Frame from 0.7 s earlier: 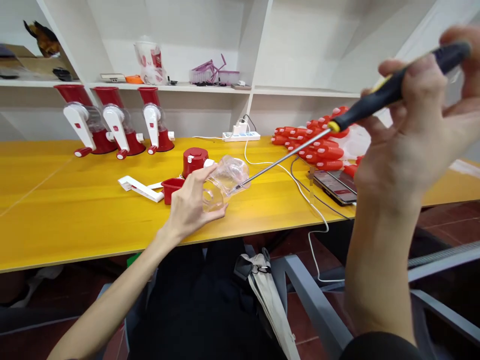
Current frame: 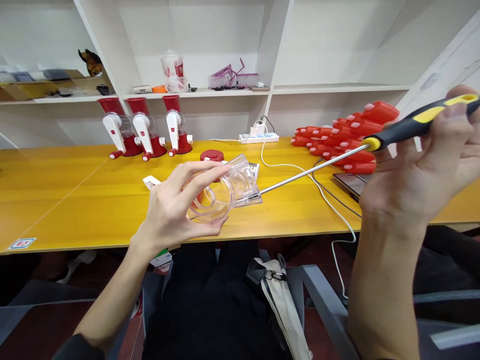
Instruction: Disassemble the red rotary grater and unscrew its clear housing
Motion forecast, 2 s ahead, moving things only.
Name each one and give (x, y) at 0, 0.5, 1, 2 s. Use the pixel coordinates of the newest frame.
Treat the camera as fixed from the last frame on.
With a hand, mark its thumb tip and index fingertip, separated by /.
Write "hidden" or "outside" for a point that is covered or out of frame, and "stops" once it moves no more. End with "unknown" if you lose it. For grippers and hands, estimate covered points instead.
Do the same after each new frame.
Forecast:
black and yellow screwdriver: (371, 144) (375, 146) (376, 135) (367, 144)
right hand: (452, 111)/(449, 99) outside/(450, 109) (441, 118)/(475, 77) (454, 114)/(447, 99)

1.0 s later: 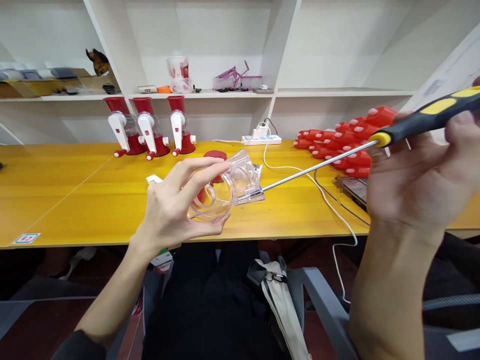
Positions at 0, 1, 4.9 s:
black and yellow screwdriver: (380, 140) (371, 149) hidden
clear plastic grater housing: (227, 186) (226, 186) (241, 184)
left hand: (226, 208)/(231, 167) (225, 205)/(231, 167) (242, 204)/(227, 163)
right hand: (446, 125)/(479, 86) (459, 121)/(452, 106) unknown

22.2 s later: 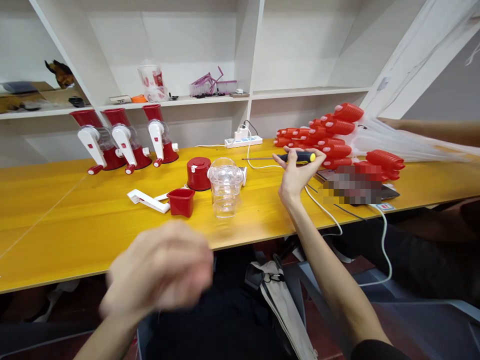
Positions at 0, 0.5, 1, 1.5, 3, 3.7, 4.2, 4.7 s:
black and yellow screwdriver: (289, 158) (260, 170) (249, 170) (244, 167) (244, 167) hidden hidden hidden
clear plastic grater housing: (225, 186) (225, 186) (225, 186) (225, 186) (241, 153) (243, 155) (243, 151) (247, 151)
red round grater base: (199, 173) (199, 173) (199, 173) (200, 171) (226, 156) stops
red square food pusher: (181, 202) (181, 202) (181, 202) (181, 202) (181, 202) (190, 201) (227, 175) (226, 174)
white crank handle: (149, 201) (149, 201) (149, 201) (149, 201) (149, 201) (166, 193) (204, 167) (205, 165)
metal grating drum: (239, 177) (239, 177) (239, 177) (242, 175) (247, 161) (248, 162) (248, 160) (251, 158)
left hand: (209, 209)/(202, 191) (224, 204)/(227, 177) (220, 198)/(213, 165) (204, 184)/(201, 160) (233, 165)/(230, 156) (184, 214)/(168, 184) (221, 182)/(215, 171) (207, 180)/(214, 169)
right hand: (294, 149)/(302, 150) (253, 170)/(254, 164) (243, 176)/(244, 164) (238, 184)/(245, 174) (240, 166)/(241, 159) (243, 165)/(245, 154) (242, 162)/(244, 152) (242, 159)/(246, 146)

